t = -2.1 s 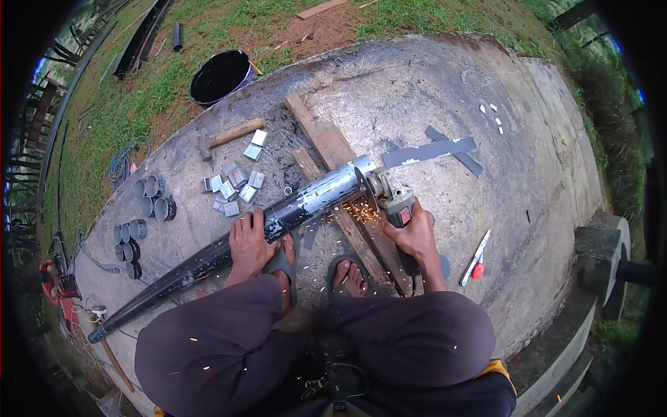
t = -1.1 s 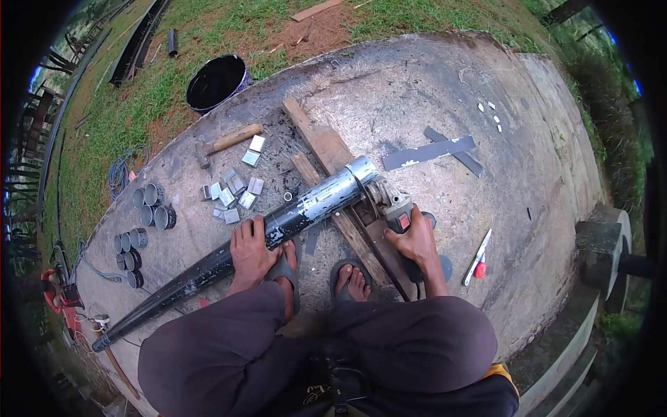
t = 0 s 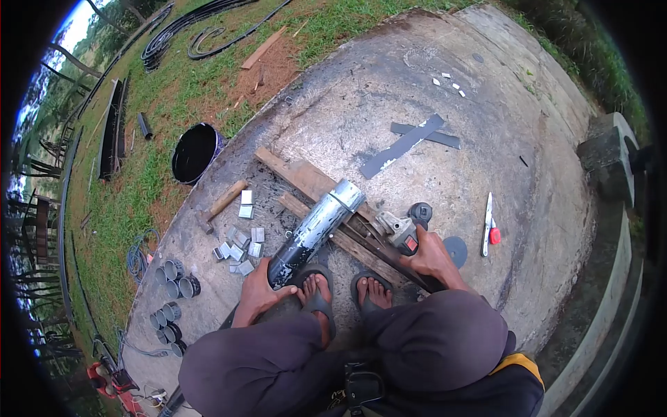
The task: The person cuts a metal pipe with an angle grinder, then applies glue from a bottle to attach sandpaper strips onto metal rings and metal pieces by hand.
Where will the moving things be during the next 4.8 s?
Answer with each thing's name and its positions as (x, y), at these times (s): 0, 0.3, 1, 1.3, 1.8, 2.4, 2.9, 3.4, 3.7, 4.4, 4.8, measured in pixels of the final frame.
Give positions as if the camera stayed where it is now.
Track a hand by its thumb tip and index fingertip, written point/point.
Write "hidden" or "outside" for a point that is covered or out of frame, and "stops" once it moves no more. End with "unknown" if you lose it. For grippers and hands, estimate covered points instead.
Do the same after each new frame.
angle grinder: (404, 236) (452, 242) (449, 247) (446, 241) (450, 241) (411, 197) (456, 173) stops
short silver pipe ring: (349, 194) (349, 194) (342, 177) (229, 221) (259, 207) (263, 194) stops
small red glue bottle: (494, 236) (494, 236) (494, 236) (494, 236) (494, 236) (494, 236) (494, 236) (495, 237) (495, 238) (497, 240) (484, 193)
left hand: (293, 287)/(271, 259) (295, 233)/(276, 203) (347, 186)/(332, 139) (237, 216)/(211, 188) (248, 213)/(228, 187) (405, 268)/(393, 235) (325, 235)/(315, 207) (251, 229)/(239, 213) (269, 224)/(259, 207) (299, 200)/(292, 179) (277, 236)/(268, 219)
right hand: (404, 257)/(416, 237) (438, 259)/(450, 249) (470, 246)/(449, 248) (471, 244)/(446, 243) (451, 240)/(451, 236) (384, 212)/(398, 195) (444, 177)/(453, 175) (450, 183)/(464, 191) (473, 198)/(484, 195) (490, 237)/(499, 234) (481, 190)/(484, 182)

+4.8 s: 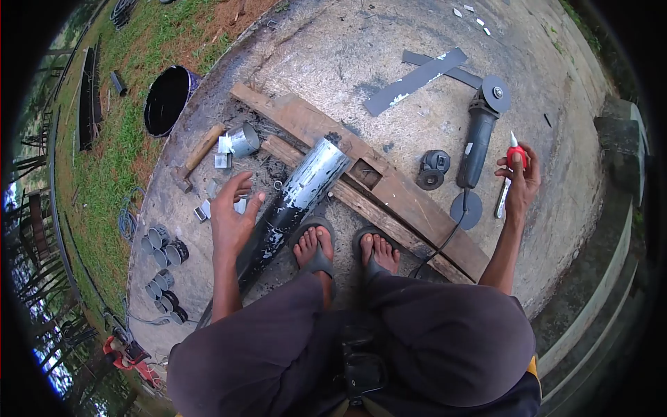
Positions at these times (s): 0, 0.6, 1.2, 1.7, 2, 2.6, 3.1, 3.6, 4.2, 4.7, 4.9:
long black metal pipe: (261, 250) (267, 230) (268, 232) (267, 233) (270, 233) (270, 236) stops
small red glue bottle: (517, 156) (337, 138) (332, 144) (331, 146) (331, 147) (337, 151) (450, 163) (420, 186) (406, 201) stops
left hand: (262, 196)/(249, 174) (260, 212)/(258, 204) (258, 212)/(259, 205) (279, 220)/(259, 202) (294, 236)/(264, 199) (292, 235)/(265, 200) (296, 234)/(264, 199) (301, 229)/(270, 195) (261, 192)/(233, 168) (278, 197)/(256, 174) (290, 201)/(266, 176)
right hand: (514, 151)/(517, 142) (333, 150)/(336, 134) (330, 157)/(331, 139) (328, 158)/(331, 142) (329, 159)/(331, 142) (334, 162)/(338, 147) (446, 162)/(447, 154) (411, 185)/(415, 179) (399, 203)/(407, 194) (399, 209)/(412, 194) (401, 210)/(416, 191)

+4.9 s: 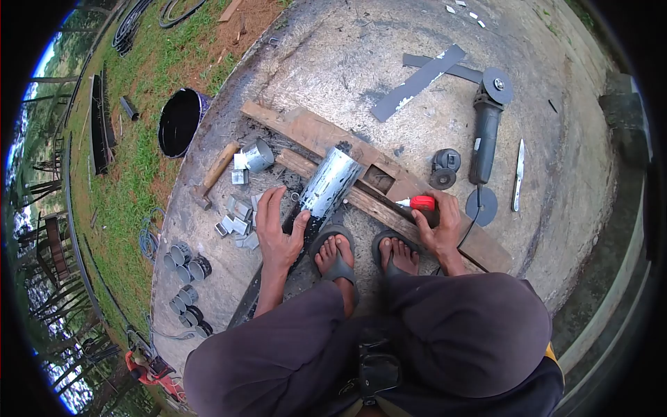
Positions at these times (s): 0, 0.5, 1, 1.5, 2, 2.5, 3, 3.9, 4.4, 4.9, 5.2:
angle grinder: (487, 120) (487, 120) (487, 120) (487, 119) (425, 138) (422, 162) (419, 167) (411, 174) (429, 192) (489, 182) (477, 165)
left hand: (307, 211)/(282, 188) (306, 196)/(283, 172) (321, 206)/(292, 169) (307, 209)/(278, 171) (440, 241)/(425, 191) (432, 255)/(432, 238) (400, 269)/(396, 216) (298, 263)/(271, 242) (302, 266)/(278, 236) (459, 261)/(459, 213) (442, 233)/(441, 190)
right hand: (416, 211)/(429, 192) (422, 207)/(438, 187) (428, 200)/(447, 178) (474, 135)/(493, 134) (404, 185)/(411, 143) (467, 153)/(415, 149) (406, 172)/(414, 145) (409, 194)/(409, 131) (422, 214)/(434, 159) (514, 182)/(474, 168) (453, 172)/(467, 158)

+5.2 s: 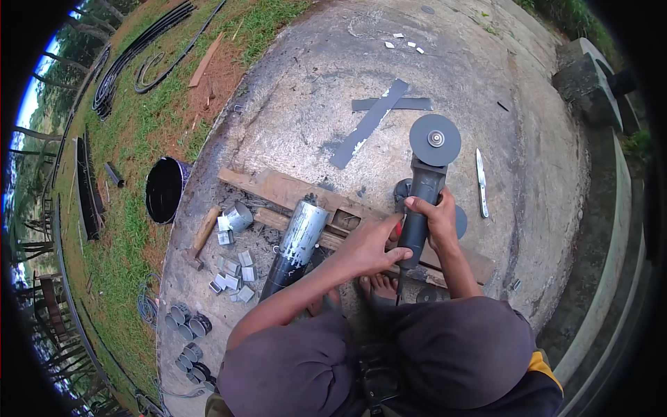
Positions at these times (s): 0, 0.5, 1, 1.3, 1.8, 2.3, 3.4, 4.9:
long black metal pipe: (279, 281) (279, 281) (279, 281) (279, 281) (279, 281) (279, 281) (279, 281) (293, 271)
angle grinder: (425, 188) (454, 157) (454, 161) (454, 162) (454, 163) (452, 162) (451, 155) (451, 155)
long gray sandpaper strip with red back: (370, 122) (372, 118) (298, 151) (299, 167) (242, 198) (226, 219) (302, 197) (394, 170)
left hand: (407, 255)/(400, 218) (348, 160)/(337, 144) (267, 211)/(275, 189) (259, 213)/(275, 187) (223, 228)/(224, 211) (193, 247)/(206, 225) (247, 251)/(267, 217) (292, 299)/(271, 272)
right hand: (407, 200)/(420, 183) (447, 163)/(453, 163) (447, 163)/(460, 166) (446, 164)/(458, 167) (447, 163)/(458, 165) (445, 165)/(463, 171) (345, 224)/(343, 183) (409, 194)/(411, 167)

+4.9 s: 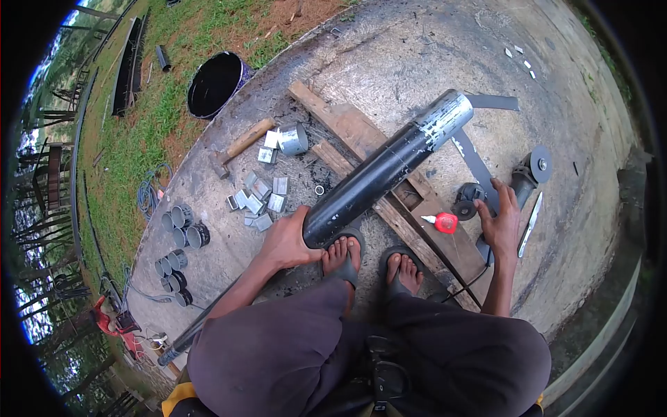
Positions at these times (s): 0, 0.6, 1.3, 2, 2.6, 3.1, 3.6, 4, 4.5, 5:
short silver pipe ring: (293, 140) (294, 141) (295, 149) (297, 149) (298, 150) (275, 150) (199, 193) stops
left hand: (319, 251)/(307, 213) (299, 151)/(283, 130) (285, 154)/(284, 135) (287, 160)/(284, 151) (282, 162)/(284, 154) (262, 158)/(259, 154) (225, 192)/(216, 186) (387, 249)/(391, 242) (347, 237)/(340, 240) (334, 233)/(340, 228)
right hand: (479, 202)/(494, 178) (467, 207)/(481, 186) (464, 211)/(477, 189) (457, 208)/(469, 186) (454, 210)/(466, 186) (458, 209)/(469, 187) (457, 203)/(465, 181) (451, 204)/(459, 183) (451, 210)/(461, 194) (471, 226)/(479, 213)

